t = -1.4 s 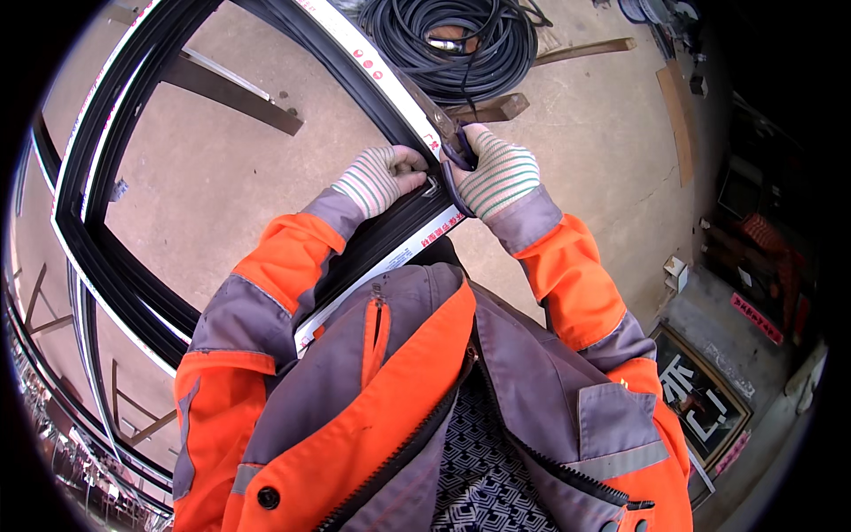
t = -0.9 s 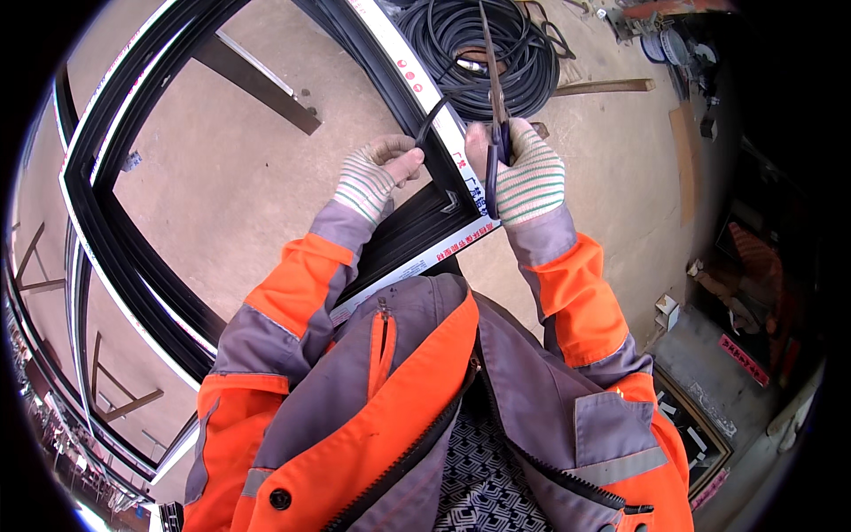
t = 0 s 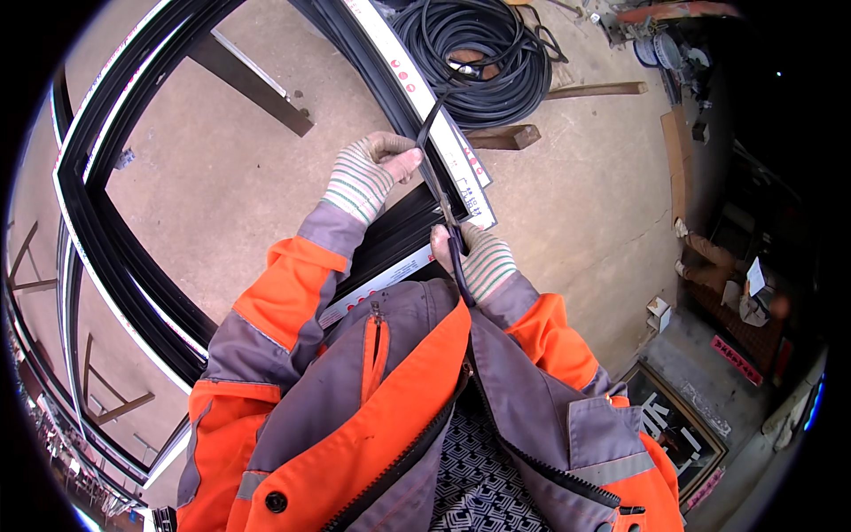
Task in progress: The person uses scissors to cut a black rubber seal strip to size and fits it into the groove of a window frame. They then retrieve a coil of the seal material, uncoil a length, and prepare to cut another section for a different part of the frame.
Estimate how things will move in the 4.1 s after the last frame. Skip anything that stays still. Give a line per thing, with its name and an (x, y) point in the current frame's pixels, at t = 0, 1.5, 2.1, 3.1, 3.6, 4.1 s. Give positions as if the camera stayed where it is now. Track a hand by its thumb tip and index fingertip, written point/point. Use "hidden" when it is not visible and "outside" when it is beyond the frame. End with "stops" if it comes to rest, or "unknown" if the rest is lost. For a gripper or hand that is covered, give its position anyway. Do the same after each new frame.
scissors with dark handles: (449, 221) (449, 218) (449, 215) (444, 214) (494, 217) (514, 203)
thin black rubber seal strip: (428, 125) (432, 128) (433, 131) (439, 121) (443, 140) (504, 162)
left hand: (417, 153)/(416, 152) (417, 157)/(415, 129) (420, 159)/(420, 133) (429, 124)/(430, 142) (426, 154)/(424, 173) (437, 191)/(433, 208)
right hand: (436, 235)/(447, 244) (432, 225)/(444, 245) (433, 227)/(440, 241) (430, 232)/(450, 245) (471, 227)/(470, 236) (484, 209)/(483, 227)

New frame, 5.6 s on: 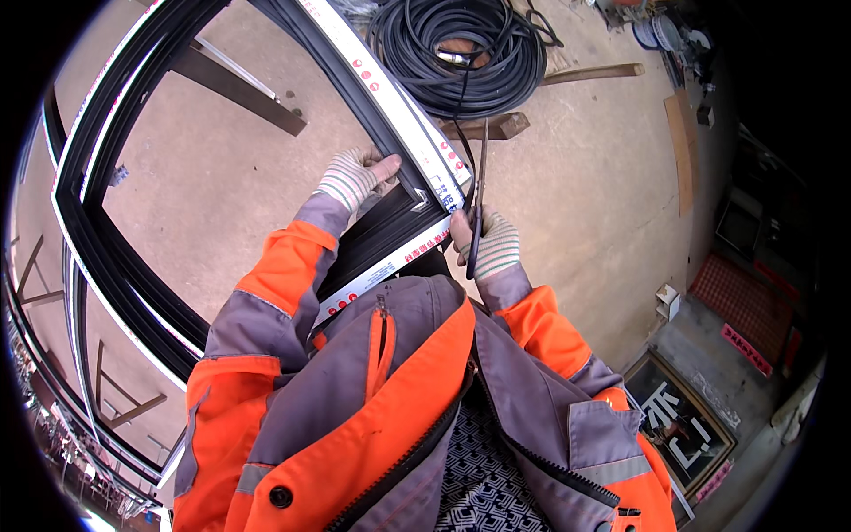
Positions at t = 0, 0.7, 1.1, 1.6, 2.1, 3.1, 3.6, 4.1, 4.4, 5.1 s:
left hand: (398, 156)/(395, 166) (384, 138)/(386, 165) (414, 189)/(402, 199) (414, 194)/(405, 197) (414, 195)/(403, 198) (415, 192)/(405, 196) (366, 116)/(360, 128) (404, 167)/(396, 178) (412, 185)/(402, 187) (314, 41)/(316, 59)

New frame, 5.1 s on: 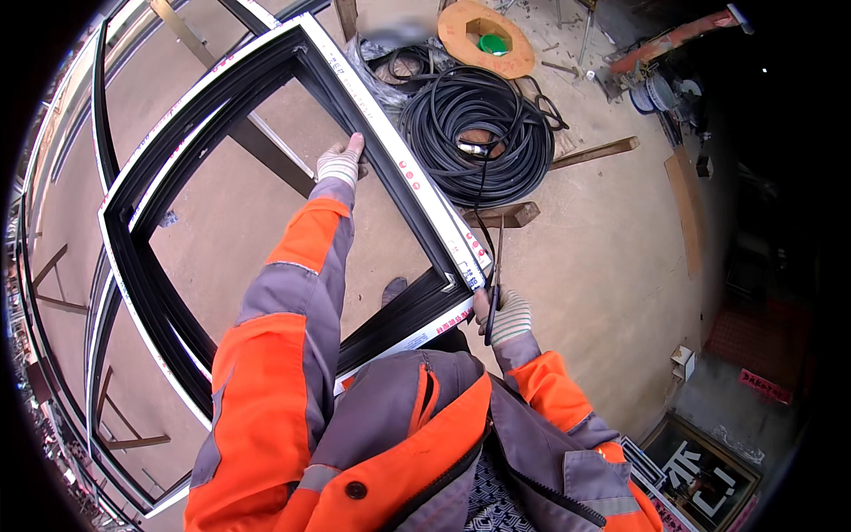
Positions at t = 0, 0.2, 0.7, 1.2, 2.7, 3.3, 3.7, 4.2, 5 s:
scissors with dark handles: (495, 286) (486, 280) (569, 261) (644, 285) (672, 214) (661, 203) (656, 187) (641, 143) (610, 137)
thin black rubber seal strip: (485, 239) (476, 235) (514, 240) (558, 223) outside outside (482, 38) stops
left hand: (358, 134)/(358, 150) (361, 153)/(364, 169) (427, 237)/(425, 239) (614, 228)/(616, 238) outside outside (527, 140)/(522, 149) (538, 215)/(534, 222) (534, 131)/(519, 136)
right hand: (475, 294)/(478, 300) (469, 291)/(474, 296) (549, 277)/(546, 290) (640, 307)/(628, 309) (666, 210)/(665, 218) (654, 198)/(654, 209) (650, 186)/(651, 195) (636, 142)/(635, 150) (609, 146)/(610, 149)

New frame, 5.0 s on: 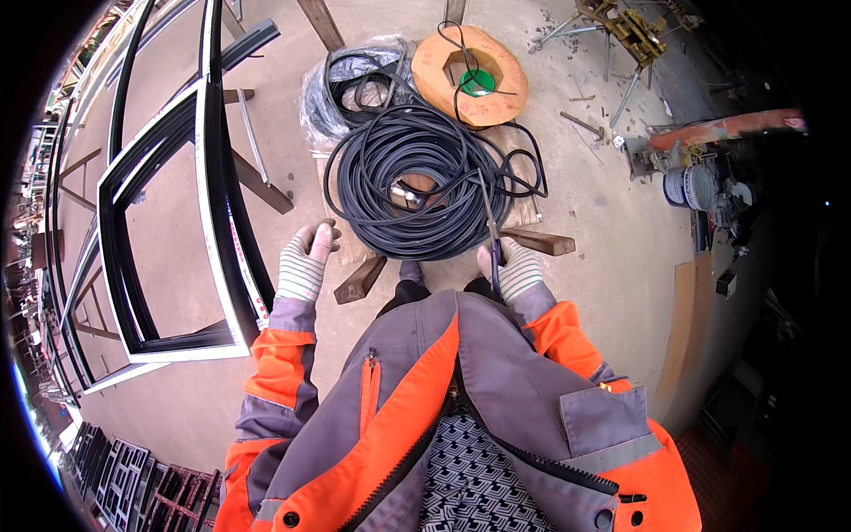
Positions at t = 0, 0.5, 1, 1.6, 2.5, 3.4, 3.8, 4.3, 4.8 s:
scissors with dark handles: (495, 239) (322, 241) (166, 248) (160, 243) (158, 243) (162, 244) (159, 240) (154, 251) (158, 244)
black rubber seal strip from plastic-wrapped coil: hidden hidden (405, 120) (405, 120) (405, 120) (405, 120) (405, 120) (417, 127) (417, 136)
left hand: (325, 228)/(330, 224) (323, 226)/(341, 221) (146, 245)/(161, 229) (145, 240)/(153, 238) (143, 235)/(150, 238) (147, 235)/(153, 240) (146, 235)/(152, 239) (140, 244)/(147, 248) (143, 238)/(154, 241)
right hand: (481, 253)/(490, 255) (354, 268)/(360, 242) (417, 186)/(421, 182) (431, 148)/(440, 139) (448, 151)/(459, 149) (408, 177)/(421, 183) (451, 172)/(457, 180) (458, 159)/(471, 148) (456, 168)/(464, 168)

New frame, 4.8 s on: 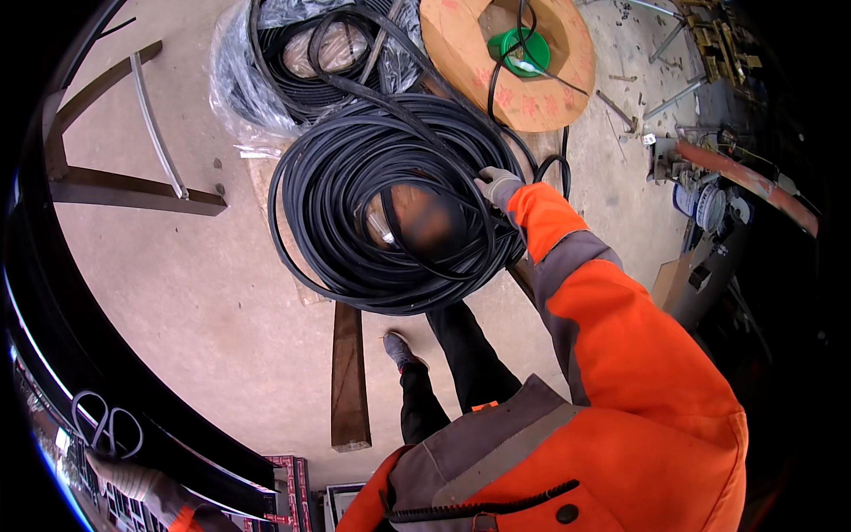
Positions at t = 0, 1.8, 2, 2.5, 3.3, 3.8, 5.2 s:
scissors with dark handles: (101, 438) (114, 433) (117, 436) (118, 451) (128, 476) (125, 472) hidden
black rubber seal strip from plastic-wrapped coil: (419, 126) (451, 140) (451, 138) (363, 105) (462, 96) stops
left hand: (89, 453)/(93, 429) (94, 448)/(92, 427) (97, 450)/(95, 430) (97, 460)/(101, 433) (99, 474)/(103, 456) (95, 462)/(104, 444) unknown
right hand: (471, 180)/(479, 175) (551, 238)/(557, 240) (547, 233)/(557, 233) (375, 139)/(373, 122) (334, 73)/(345, 69) (339, 75)/(340, 63) (341, 61)/(347, 54)

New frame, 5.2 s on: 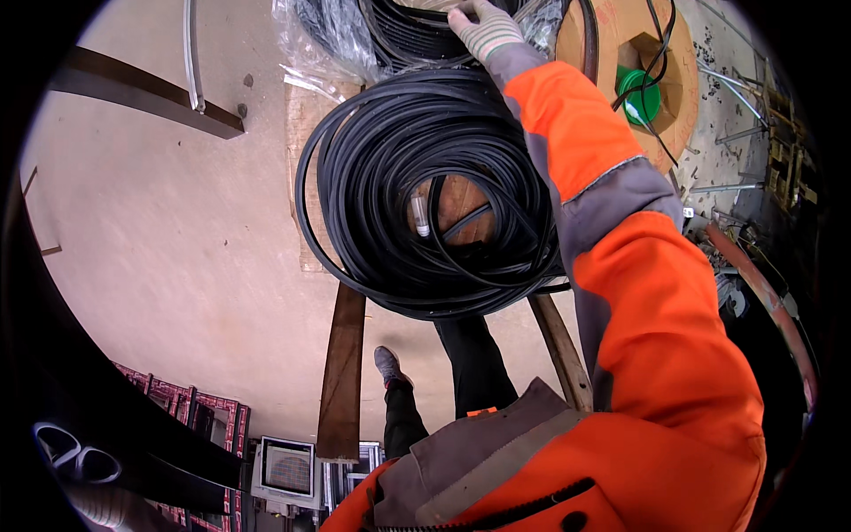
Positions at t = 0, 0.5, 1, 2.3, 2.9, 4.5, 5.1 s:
scissors with dark handles: hidden hidden hidden (28, 291) (34, 319) outside outside
thick black rubber seal strip from large coil: (439, 219) (439, 219) (450, 243) (386, 422) (384, 423) (276, 526) (281, 509)
right hand: (458, 14)/(465, 10) (461, 257)/(472, 245) (468, 272)/(470, 261) (405, 458)/(410, 446) (407, 463)/(409, 446) outside outside

